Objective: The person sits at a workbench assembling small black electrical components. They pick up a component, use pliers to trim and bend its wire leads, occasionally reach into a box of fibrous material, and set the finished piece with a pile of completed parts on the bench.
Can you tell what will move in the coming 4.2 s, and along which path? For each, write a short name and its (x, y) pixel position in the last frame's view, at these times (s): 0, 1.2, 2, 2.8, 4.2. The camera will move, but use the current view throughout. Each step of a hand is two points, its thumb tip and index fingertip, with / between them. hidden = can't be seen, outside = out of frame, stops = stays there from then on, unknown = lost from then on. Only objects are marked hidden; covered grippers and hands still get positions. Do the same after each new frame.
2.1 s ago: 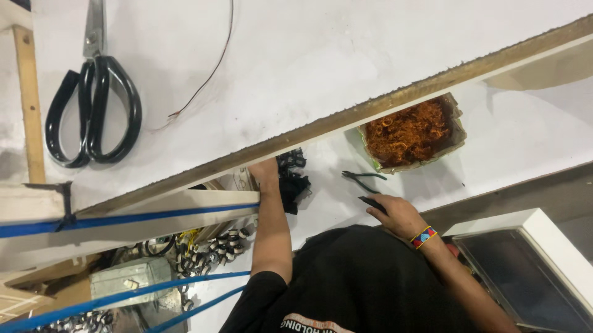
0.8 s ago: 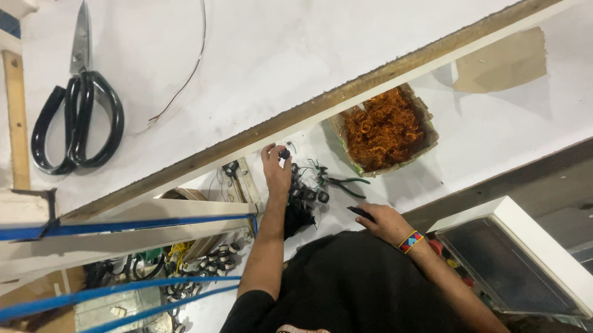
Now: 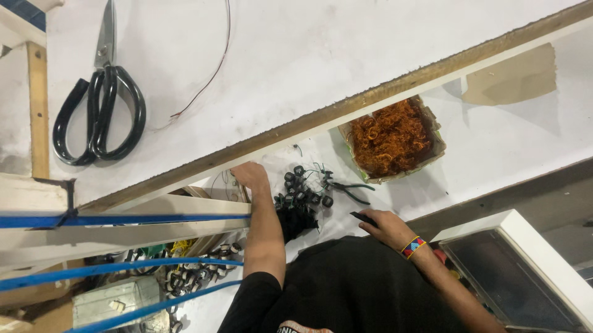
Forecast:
black utility knife: (365, 219) (366, 220) (368, 219) (374, 209) (347, 207)
small black wired component: hidden hidden hidden (327, 163) (312, 174)
left hand: (249, 158)/(241, 156) (262, 135)/(257, 134) (291, 147)/(293, 142) (334, 169)/(330, 155) (315, 178)/(314, 166)
right hand: (361, 225)/(361, 215) (362, 227)/(362, 216) (361, 226)/(360, 217) (361, 211)/(363, 205) (351, 200)/(357, 199)

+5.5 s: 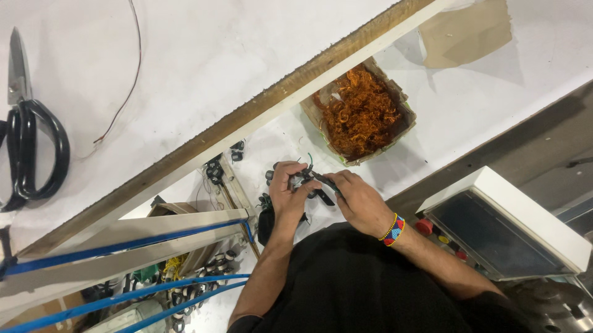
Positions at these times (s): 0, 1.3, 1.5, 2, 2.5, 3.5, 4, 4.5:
green-handled cutting pliers: (325, 181) (330, 181) (332, 183) (339, 177) (326, 186) (325, 186) (332, 185) (354, 155)
small black wired component: (304, 175) (311, 175) (312, 177) (306, 171) (301, 170) (304, 175) (306, 171) (307, 147)
left hand: (319, 183)/(305, 169) (321, 188)/(310, 166) (326, 189)/(314, 167) (312, 181)/(307, 164) (302, 177)/(297, 163) (307, 185)/(299, 169) (316, 179)/(306, 164) (316, 151)/(307, 143)
right hand: (338, 197)/(327, 175) (336, 193)/(330, 176) (338, 193)/(334, 179) (340, 183)/(341, 181) (327, 196)/(323, 188) (324, 194)/(318, 201) (330, 192)/(332, 194) (349, 161)/(349, 164)

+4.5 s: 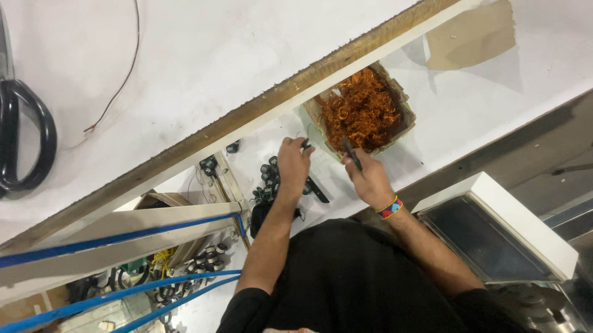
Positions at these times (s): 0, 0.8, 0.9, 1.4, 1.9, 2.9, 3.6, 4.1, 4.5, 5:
green-handled cutting pliers: (352, 154) (348, 158) (348, 162) (343, 190) (348, 187) (335, 171) (353, 189) (349, 183) (349, 174) (346, 170)
small black wired component: (305, 144) (303, 151) (299, 150) (261, 159) (236, 165) (236, 165) hidden hidden hidden hidden
small black wired component: hidden hidden hidden hidden (278, 159) (314, 166) hidden hidden hidden hidden
small black wired component: hidden hidden hidden hidden hidden hidden hidden (291, 152) (316, 157) (323, 167)
left hand: (314, 148)/(304, 140) (319, 156)/(308, 140) (316, 156)/(305, 141) (239, 156)/(225, 151) (283, 159)/(278, 154) (310, 172)/(316, 154) (267, 157)/(259, 153) (288, 158)/(288, 141) (321, 165)/(316, 143) (323, 173)/(326, 156)
right hand: (347, 161)/(347, 163) (346, 165)/(343, 148) (348, 170)/(343, 153) (344, 196)/(337, 185) (349, 194)/(343, 181) (343, 183)/(334, 159) (355, 195)/(350, 183) (348, 190)/(344, 178) (351, 184)/(344, 169) (352, 180)/(346, 160)

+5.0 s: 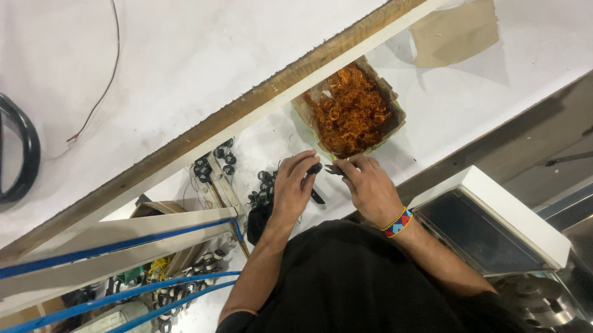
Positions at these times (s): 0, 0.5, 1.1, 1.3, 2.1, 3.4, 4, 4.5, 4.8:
green-handled cutting pliers: (336, 170) (336, 171) (350, 153) (363, 137) (352, 172) (332, 176) (338, 155) (329, 154) (328, 154)
small black wired component: (314, 168) (320, 169) (296, 159) (256, 155) hidden hidden hidden hidden hidden
small black wired component: hidden hidden hidden hidden (259, 162) (309, 164) (302, 145) (313, 154) (309, 153)
left hand: (314, 175)/(317, 157) (317, 178)/(327, 163) (303, 165)/(298, 149) (264, 156)/(253, 147) (268, 161)/(257, 159) (314, 174)/(310, 157) (307, 153)/(300, 140) (316, 162)/(309, 152) (312, 160)/(306, 151)
right hand: (343, 180)/(336, 161) (353, 179)/(337, 163) (344, 159)/(346, 156) (360, 141)/(367, 137) (355, 186)/(349, 174) (331, 181)/(330, 179) (339, 162)/(336, 145) (331, 165)/(330, 143) (332, 165)/(333, 144)

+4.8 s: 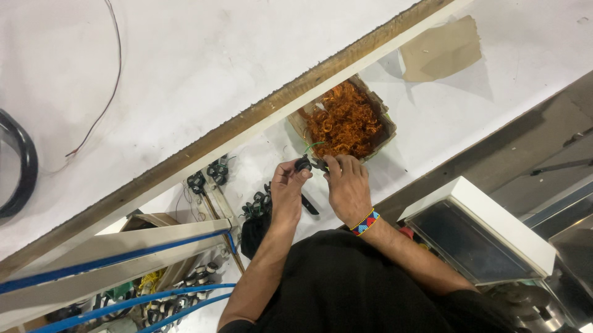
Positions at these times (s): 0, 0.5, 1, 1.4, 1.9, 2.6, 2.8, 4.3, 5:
green-handled cutting pliers: (322, 166) (321, 166) (335, 176) (359, 149) (334, 172) (331, 174) (330, 174) (361, 147) (332, 169)
small black wired component: (303, 165) (305, 168) (306, 168) (299, 157) (306, 161) (312, 167) (310, 167) (299, 153) (295, 161)
left hand: (306, 171)/(300, 162) (309, 177)/(302, 168) (317, 174)/(308, 165) (304, 164)/(298, 154) (312, 170)/(304, 154) (315, 175)/(311, 160) (312, 175)/(308, 159) (302, 158)/(297, 146) (307, 166)/(294, 147)
right hand: (326, 176)/(326, 155) (326, 175)/(326, 164) (329, 178)/(333, 168) (358, 152)/(363, 147) (330, 177)/(327, 171) (330, 181)/(332, 174) (332, 181)/(330, 173) (356, 151)/(357, 147) (330, 178)/(329, 169)

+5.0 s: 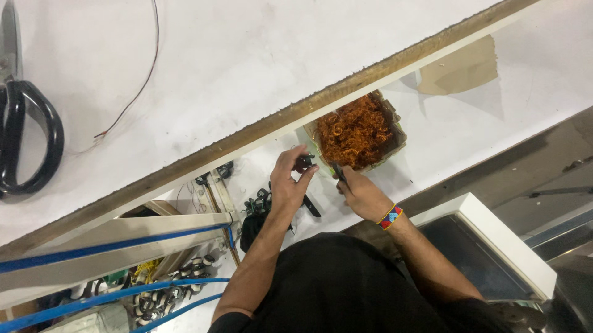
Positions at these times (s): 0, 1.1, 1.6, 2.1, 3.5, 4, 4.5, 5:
green-handled cutting pliers: (340, 174) (350, 164) (338, 184) (353, 184) hidden hidden (370, 188) (344, 192)
small black wired component: (305, 162) (310, 161) (325, 173) (334, 174) hidden hidden (340, 177) (329, 181)
left hand: (316, 169)/(306, 148) (314, 171)/(303, 160) (324, 178)/(329, 171) (328, 171)/(332, 171) unknown
right hand: (338, 182)/(337, 173) (336, 174)/(340, 160) (336, 186)/(337, 173) (346, 184)/(352, 174) unknown

